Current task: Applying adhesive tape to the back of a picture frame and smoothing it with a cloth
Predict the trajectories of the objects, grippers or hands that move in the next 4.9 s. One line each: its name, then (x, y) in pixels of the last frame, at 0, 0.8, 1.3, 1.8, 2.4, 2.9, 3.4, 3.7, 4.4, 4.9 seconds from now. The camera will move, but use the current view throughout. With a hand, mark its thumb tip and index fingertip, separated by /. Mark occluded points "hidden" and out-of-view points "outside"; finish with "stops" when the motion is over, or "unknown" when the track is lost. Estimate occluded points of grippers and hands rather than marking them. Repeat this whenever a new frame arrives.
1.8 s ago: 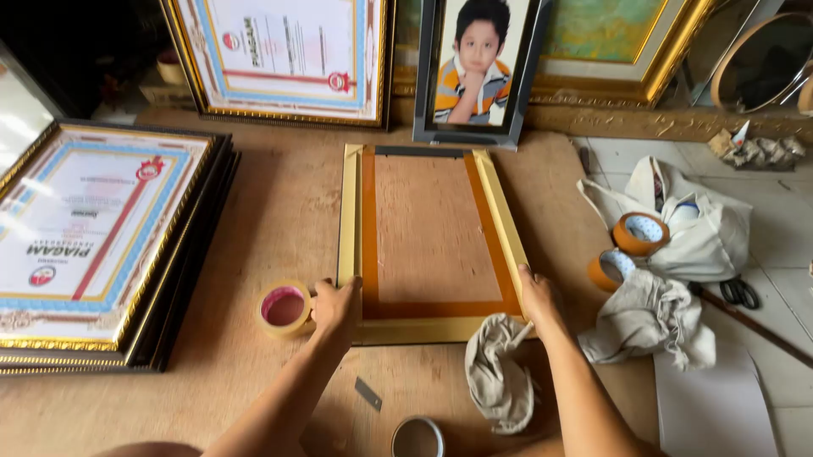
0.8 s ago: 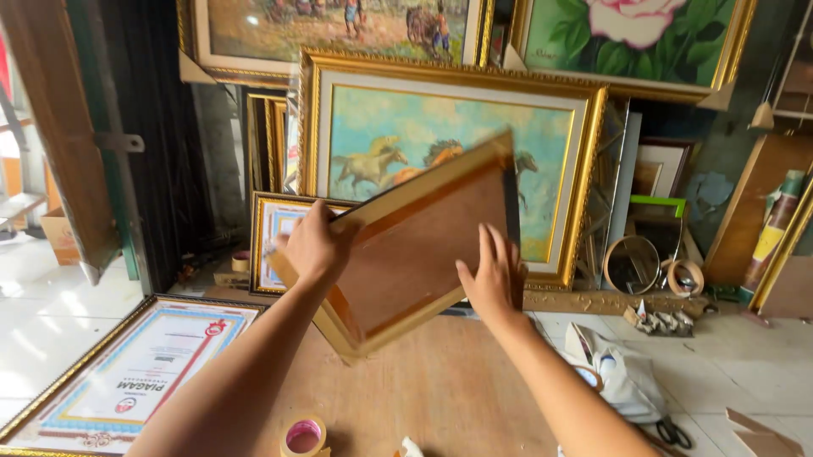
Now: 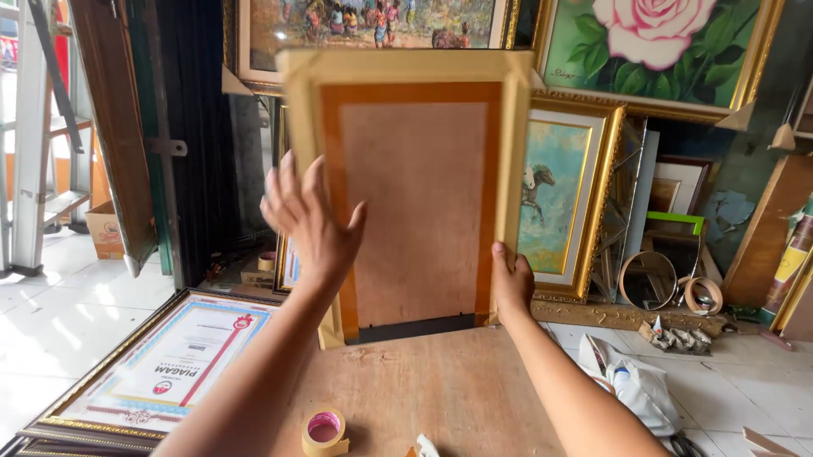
picture frame with plywood back: (409, 209) (435, 353) (434, 371) stops
small off-white cloth: (427, 447) (427, 447) (427, 447) (427, 447) outside outside outside stops
cream tape roll with pink core: (324, 430) (324, 430) (324, 430) (324, 430) (361, 442) outside outside stops
brown tape roll: outside outside outside outside outside outside outside outside (429, 447) (426, 446)
left hand: (362, 205)/(318, 157) (383, 379)/(370, 371) (389, 400)/(366, 389) (379, 421)/(362, 397) outside outside outside outside outside/(434, 456) outside
right hand: (497, 243)/(500, 258) (506, 366)/(518, 388) (497, 375)/(499, 388) (436, 456)/(432, 432) outside outside outside/(453, 456) outside/(463, 453) outside/(435, 417) (431, 455)/(431, 422)

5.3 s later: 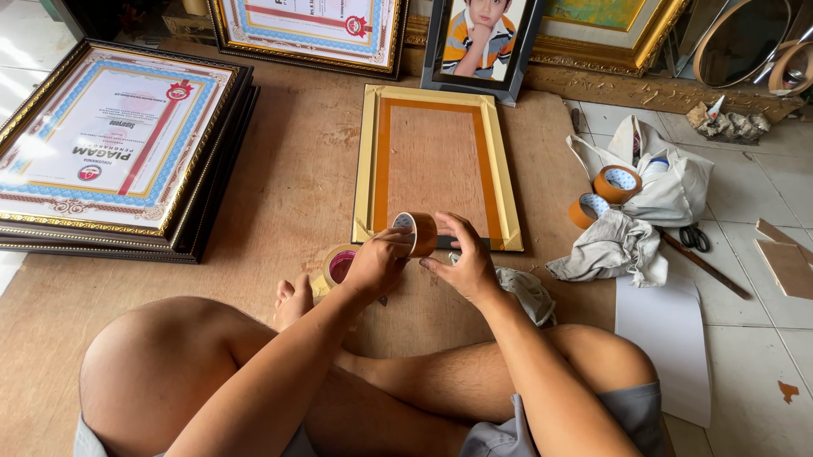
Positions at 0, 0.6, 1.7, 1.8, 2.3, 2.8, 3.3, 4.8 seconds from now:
left hand: (410, 257)/(405, 262) (424, 255)/(407, 260) (414, 255)/(424, 244) (413, 259)/(425, 247) (432, 255)/(430, 253) (416, 244)/(423, 244) (416, 255)/(422, 257) (414, 249)/(421, 251)
right hand: (420, 261)/(437, 217) (429, 252)/(435, 248) (420, 251)/(423, 230) (415, 260)/(421, 218) (423, 252)/(431, 219) (414, 261)/(429, 216) (417, 260)/(436, 219) (415, 262)/(422, 224)

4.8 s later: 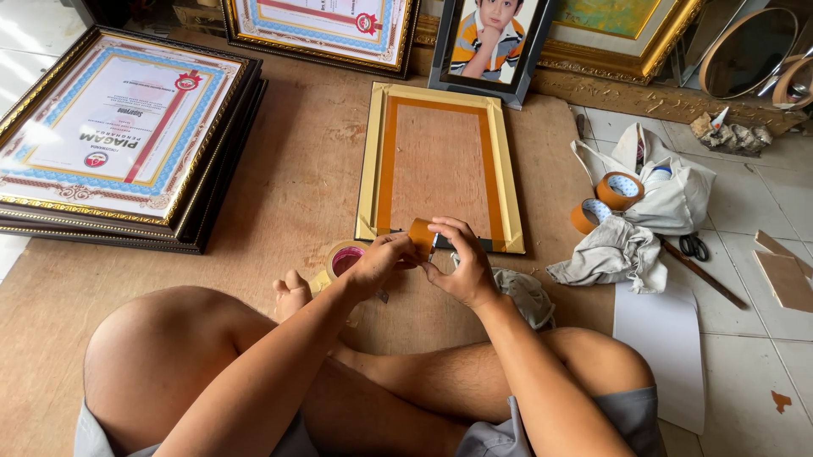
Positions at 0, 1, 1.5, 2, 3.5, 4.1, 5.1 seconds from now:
brown tape roll: (423, 237) (413, 237) (412, 237) (412, 234) (408, 243) (395, 243) (347, 204)
left hand: (420, 249)/(427, 251) (423, 257)/(420, 262) (422, 255)/(418, 262) (423, 255)/(420, 261) (420, 262)/(416, 264) (423, 243)/(397, 243) (361, 210)/(356, 185)
right hand: (420, 262)/(429, 224) (433, 254)/(444, 258) (430, 255)/(441, 257) (438, 256)/(444, 264) (430, 251)/(430, 243) (458, 226)/(458, 231) (509, 214)/(516, 215)

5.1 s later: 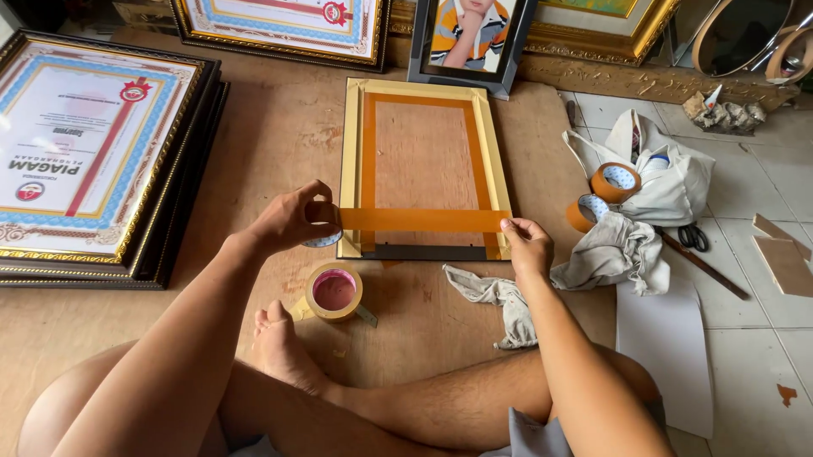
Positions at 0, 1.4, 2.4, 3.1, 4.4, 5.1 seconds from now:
small off-white cloth: (503, 303) (503, 303) (503, 303) (503, 303) (485, 287) (458, 269)
brown tape roll: (323, 226) (339, 225) (338, 223) (339, 224) (345, 226) (354, 232)
left hand: (338, 232)/(331, 203) (351, 235)/(346, 214) (349, 233)/(348, 212) (350, 234)/(347, 214) (352, 236)/(347, 217) (366, 243)/(351, 220)
right hand: (502, 220)/(509, 220) (493, 235)/(498, 236) (497, 232)/(520, 227) (494, 237)/(518, 221) (467, 283)/(462, 251) (399, 269)/(386, 237)

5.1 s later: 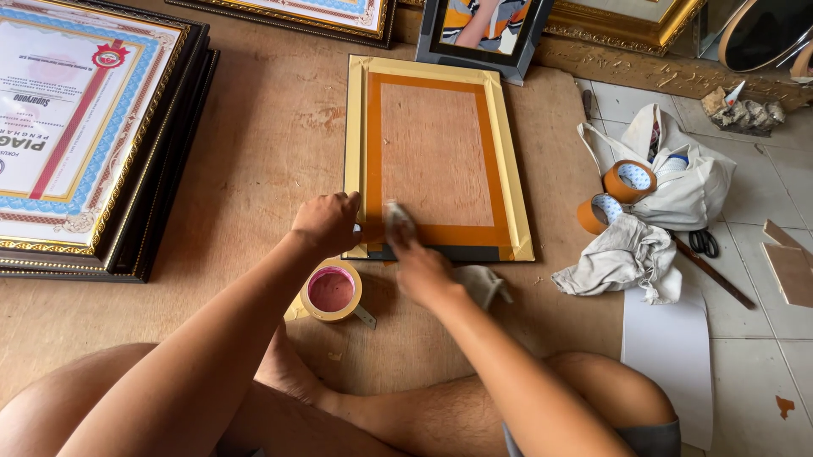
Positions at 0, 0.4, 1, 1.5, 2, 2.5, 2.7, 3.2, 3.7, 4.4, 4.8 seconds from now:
small off-white cloth: (464, 273) (507, 298) (441, 295) (444, 281) (447, 274) (452, 276) (450, 274) (459, 288) (466, 270) (467, 289) (463, 286)
right hand: (401, 272)/(388, 235) (505, 272)/(504, 232) (426, 266)/(412, 246) (419, 264)/(405, 244) (380, 259)/(368, 237) (391, 262)/(386, 252) (375, 258)/(368, 247) (463, 257)/(452, 233) (443, 268)/(418, 238) (460, 286)/(460, 248) (456, 281)/(445, 246)

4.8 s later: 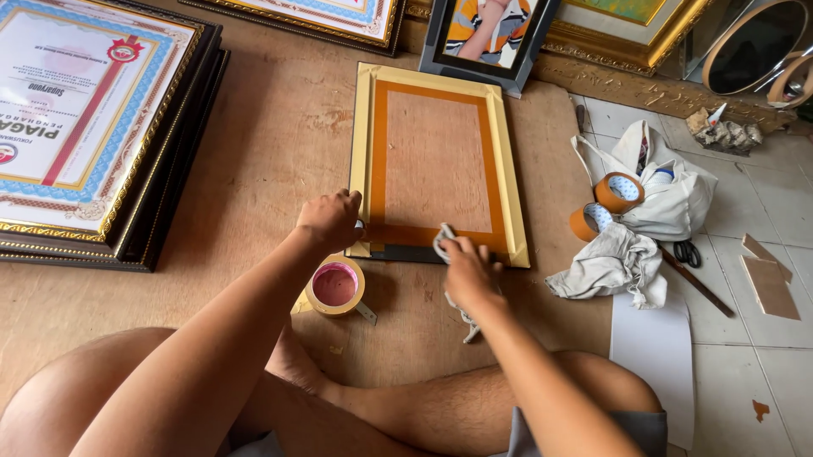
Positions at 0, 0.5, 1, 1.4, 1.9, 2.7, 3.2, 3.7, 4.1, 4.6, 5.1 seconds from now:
small off-white cloth: (460, 286) (459, 281) (456, 282) (462, 297) (475, 271) stops
small metal cutter blade: (366, 312) (366, 312) (366, 312) (366, 312) (368, 301) (383, 213) (377, 221) (376, 223) (377, 230) (380, 237) (381, 237)
left hand: (364, 235)/(351, 209) (362, 234)/(351, 208) (360, 233)/(349, 212) (359, 234)/(351, 212) (371, 230)/(371, 207) stops
right hand: (453, 280)/(444, 247) (394, 264)/(371, 238) (402, 272)/(383, 231) (454, 257)/(465, 243) (380, 306)/(378, 288) (381, 216)/(391, 207) (377, 227)/(379, 219) stops

